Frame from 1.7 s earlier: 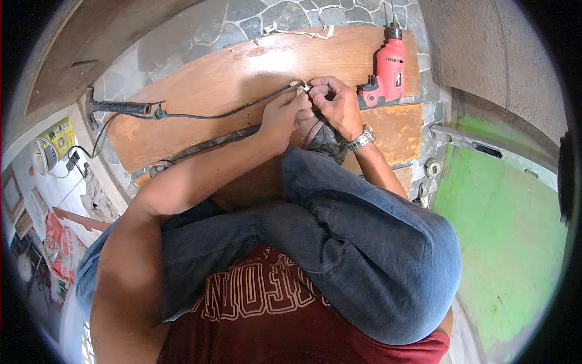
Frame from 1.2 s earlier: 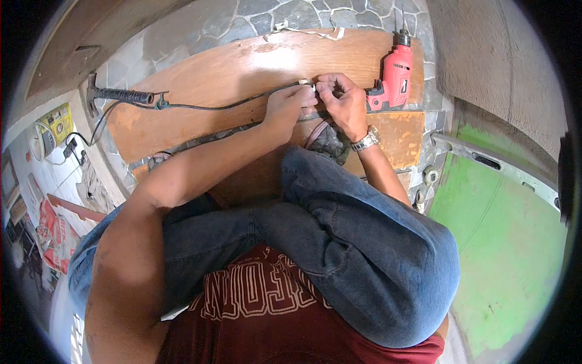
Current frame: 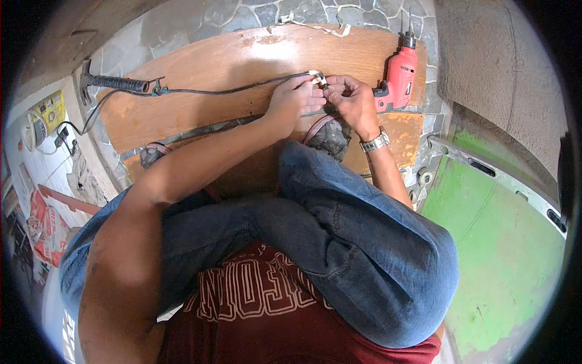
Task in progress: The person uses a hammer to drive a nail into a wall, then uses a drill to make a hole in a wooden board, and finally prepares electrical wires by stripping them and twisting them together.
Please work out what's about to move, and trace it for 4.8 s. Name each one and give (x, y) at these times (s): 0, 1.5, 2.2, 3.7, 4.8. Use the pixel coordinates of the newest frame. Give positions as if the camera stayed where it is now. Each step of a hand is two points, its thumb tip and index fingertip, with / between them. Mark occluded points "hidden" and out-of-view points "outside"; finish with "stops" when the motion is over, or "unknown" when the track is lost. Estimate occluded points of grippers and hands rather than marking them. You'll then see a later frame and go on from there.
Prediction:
black drill power cord: (259, 84) (253, 75) (247, 78) (256, 61) (259, 62)
short piece of white tape: (319, 81) (321, 67) (314, 60) (328, 53) (328, 52)
left hand: (311, 85)/(319, 86) (316, 70)/(314, 65) (313, 58)/(306, 59) (320, 52)/(323, 51) (312, 60)/(315, 58)
right hand: (329, 92)/(328, 85) (327, 71)/(324, 72) (326, 61)/(322, 61) (336, 58)/(338, 47) (334, 58)/(335, 47)

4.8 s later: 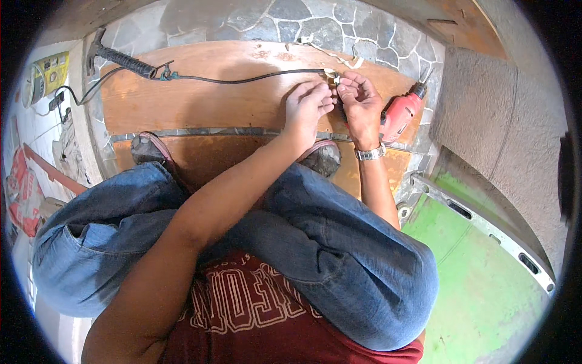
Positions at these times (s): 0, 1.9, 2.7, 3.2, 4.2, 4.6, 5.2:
short piece of white tape: (336, 80) (328, 88) (330, 83) (337, 77) (333, 80) stops
left hand: (319, 84)/(321, 82) (322, 69)/(330, 71) (325, 75)/(327, 73) (326, 75)/(326, 73) (324, 78)/(326, 72) (325, 83)/(327, 70) (329, 87)/(330, 70)
right hand: (341, 86)/(344, 76) (336, 93)/(338, 92) (342, 77)/(347, 77) (373, 66)/(371, 63) (334, 84)/(331, 93) (335, 88)/(330, 91) (340, 89)/(331, 89)

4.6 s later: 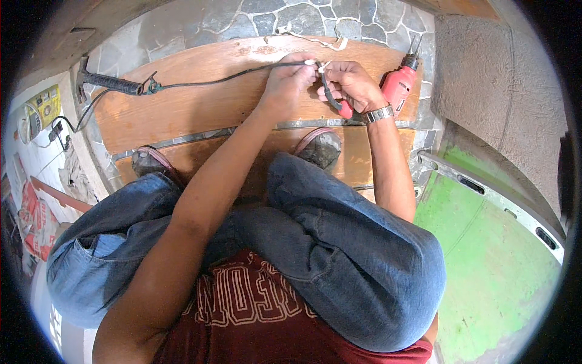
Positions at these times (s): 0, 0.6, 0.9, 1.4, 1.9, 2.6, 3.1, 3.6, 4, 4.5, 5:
black drill power cord: (252, 69) (252, 61) (254, 64) (256, 65) (252, 67) (250, 66) (252, 66) (253, 72) (253, 73) (255, 73) (241, 82)
left hand: (312, 70)/(312, 56) (317, 74)/(316, 55) (320, 72)/(317, 50) (318, 75)/(316, 53) (310, 74)/(319, 71) (306, 59)/(312, 73) (317, 66)/(316, 78) (319, 72)/(325, 81) (313, 69)/(324, 71) (319, 86)/(324, 76) (310, 94)/(306, 87)
right hand: (324, 73)/(319, 77) (328, 73)/(319, 75) (330, 65)/(324, 66) (328, 72)/(324, 72) (324, 71)/(323, 71) (316, 85)/(319, 79) (325, 82)/(326, 76) (332, 77)/(336, 74) (333, 74)/(338, 70) (346, 73)/(347, 69) (345, 45)/(342, 38)

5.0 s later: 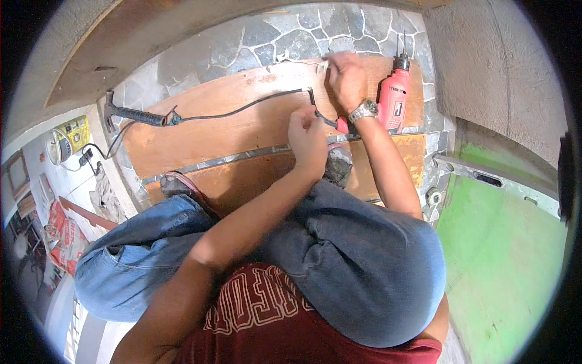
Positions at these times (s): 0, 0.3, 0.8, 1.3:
long crumpled strip of white tape: (301, 62) (298, 61) (329, 66) (336, 68)
left hand: (312, 112)/(309, 107) (280, 54)/(276, 42) (319, 72)/(322, 57) (318, 61)/(323, 53)
right hand: (337, 61)/(334, 55) (325, 68)/(322, 61) (327, 68)/(322, 63) (335, 69)/(335, 65)

